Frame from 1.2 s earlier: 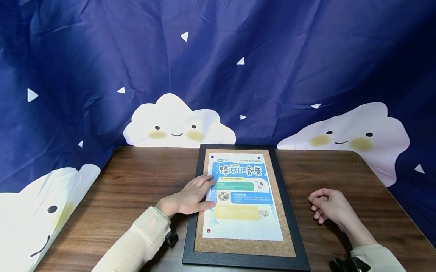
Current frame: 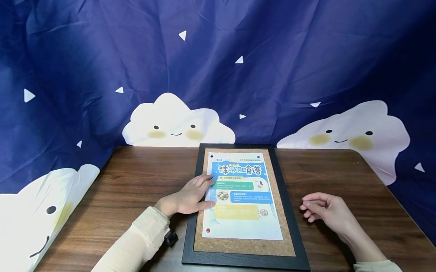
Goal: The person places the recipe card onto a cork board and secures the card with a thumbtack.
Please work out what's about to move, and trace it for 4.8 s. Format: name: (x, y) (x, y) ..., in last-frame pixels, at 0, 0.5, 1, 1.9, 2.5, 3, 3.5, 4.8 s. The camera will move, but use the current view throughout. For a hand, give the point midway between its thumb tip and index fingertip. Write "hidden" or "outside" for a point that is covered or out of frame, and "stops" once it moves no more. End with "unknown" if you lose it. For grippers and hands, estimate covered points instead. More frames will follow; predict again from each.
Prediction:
small thumbtack: (303, 202) (298, 206) (292, 211) (282, 223) (278, 228) (276, 229) stops
right hand: (308, 202) (301, 206) (296, 210) (287, 224) (282, 230) (280, 232) stops

